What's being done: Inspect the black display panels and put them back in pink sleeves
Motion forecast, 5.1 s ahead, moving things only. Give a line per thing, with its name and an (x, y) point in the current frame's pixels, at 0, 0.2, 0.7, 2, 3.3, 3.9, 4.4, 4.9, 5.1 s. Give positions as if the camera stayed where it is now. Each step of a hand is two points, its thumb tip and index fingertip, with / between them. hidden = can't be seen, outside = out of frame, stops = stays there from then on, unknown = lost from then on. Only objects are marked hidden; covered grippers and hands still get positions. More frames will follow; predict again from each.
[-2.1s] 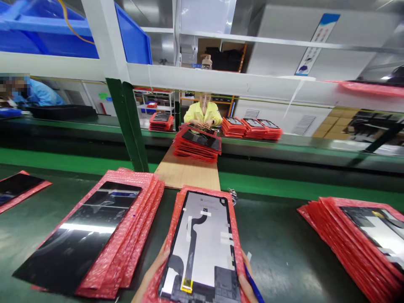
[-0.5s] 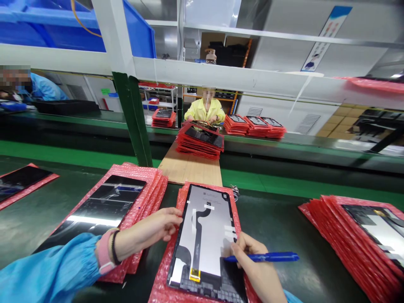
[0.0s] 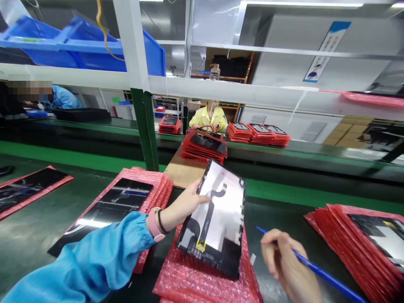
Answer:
black display panel: (215, 217) (226, 194) (231, 178) (219, 192) (238, 197) (245, 189) (246, 193) (245, 198) (223, 176)
blue pen: (309, 265) (331, 251) (313, 224) (301, 224) (294, 208) (298, 217) (302, 225) (306, 229) (289, 217)
left hand: (213, 201)/(215, 185) (219, 175)/(221, 162) (215, 156)/(215, 147) (205, 166)/(205, 155) (215, 193)/(230, 192) (226, 236)/(247, 240) (216, 202)/(230, 203) (197, 161)/(197, 161) (180, 159)/(181, 156)
right hand: (276, 229)/(260, 242) (299, 215)/(287, 223) (273, 189)/(264, 182) (255, 191)/(254, 207) (283, 191)/(261, 186) unknown

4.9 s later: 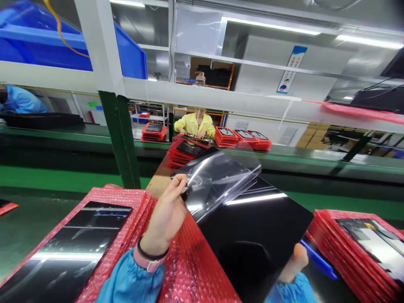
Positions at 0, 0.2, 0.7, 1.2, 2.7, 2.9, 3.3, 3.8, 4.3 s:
black display panel: (243, 221) (215, 195) (193, 180) (196, 183) (197, 212) (196, 213) (194, 215) (200, 226) (204, 227)
blue pen: (317, 259) (297, 247) (256, 255) (277, 260) (292, 275) (303, 280) (301, 271) (287, 266) (264, 260)
left hand: (184, 178)/(185, 179) (163, 177)/(164, 174) (146, 194)/(149, 192) (137, 176)/(139, 173) (146, 176)/(147, 179) (145, 175)/(144, 183) (145, 176)/(145, 185) (156, 187)/(165, 192) (163, 198)/(168, 205)
right hand: (300, 233)/(259, 212) (262, 218)/(251, 198) (226, 224)/(242, 189) (255, 231)/(237, 204) (240, 246)/(231, 248) (247, 248)/(232, 248) (255, 249)/(238, 256) (244, 236)/(234, 226) (224, 260)/(225, 217)

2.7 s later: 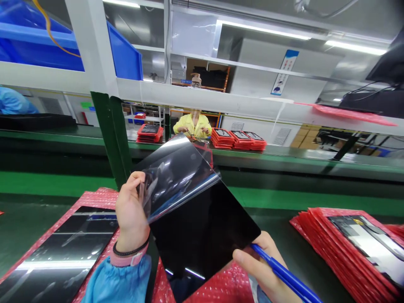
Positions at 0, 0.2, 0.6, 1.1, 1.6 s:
black display panel: (193, 215) (191, 215) (189, 218) (195, 228) (200, 229)
blue pen: (285, 274) (295, 279) (294, 270) (280, 265) (259, 260)
left hand: (140, 179)/(141, 182) (139, 178)/(138, 186) (139, 179)/(139, 188) (150, 190)/(160, 195) (157, 202)/(163, 208)
right hand: (235, 247)/(226, 250) (241, 249)/(227, 250) (250, 250)/(233, 258) (239, 237)/(229, 227) (220, 262)/(221, 218)

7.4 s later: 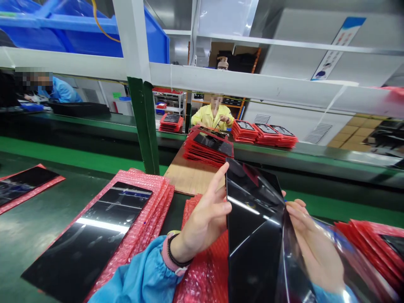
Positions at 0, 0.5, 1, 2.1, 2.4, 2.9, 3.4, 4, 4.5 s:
black display panel: (259, 236) (265, 232) (264, 235) (267, 234) (267, 231) (272, 234) stops
blue pen: (343, 239) (335, 235) (332, 234) (334, 237) (329, 235) (335, 234) (335, 234) (332, 233) (331, 232)
left hand: (234, 207)/(229, 165) (256, 287)/(250, 176) (253, 275)/(245, 174) outside/(250, 182) (252, 243)/(262, 189) (243, 288)/(275, 210) (246, 279)/(272, 212) (249, 269)/(268, 210) (260, 297)/(269, 205)

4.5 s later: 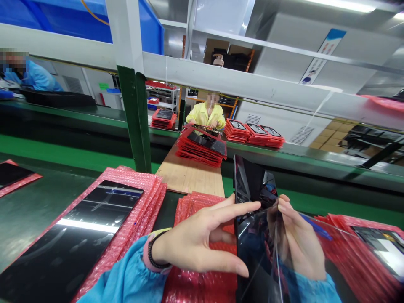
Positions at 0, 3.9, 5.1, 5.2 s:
black display panel: (260, 231) (124, 216) stops
black display panel: hidden (217, 272) (222, 265) (223, 261)
blue pen: (314, 226) (281, 275) (287, 281) (316, 293)
left hand: (255, 293)/(263, 204) (179, 246)/(180, 230) (220, 246)/(222, 232) (220, 242)/(224, 226)
right hand: (275, 204)/(282, 196) (272, 247)/(245, 245) (257, 258)/(258, 278) (273, 257)/(268, 272)

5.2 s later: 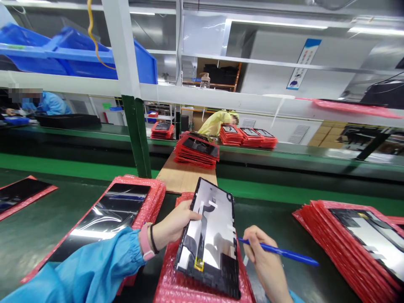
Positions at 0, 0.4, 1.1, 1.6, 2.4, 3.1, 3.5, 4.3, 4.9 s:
black display panel: (210, 237) (223, 188) (220, 180) (220, 186) (231, 187) (249, 187) (216, 169) (210, 168) (202, 184)
blue pen: (279, 252) (315, 234) (289, 214) (280, 217) hidden hidden (276, 219) (259, 216) (283, 231)
left hand: (206, 221)/(209, 210) (213, 174)/(213, 165) (207, 161)/(207, 157) (205, 169)/(206, 161) (216, 192)/(230, 191) (203, 168)/(202, 173) (175, 160)/(177, 159) (170, 158)/(173, 158) (165, 161)/(164, 165)
right hand: (247, 229)/(247, 244) (289, 191)/(273, 186) (252, 186)/(245, 185) (244, 188)/(247, 198) unknown

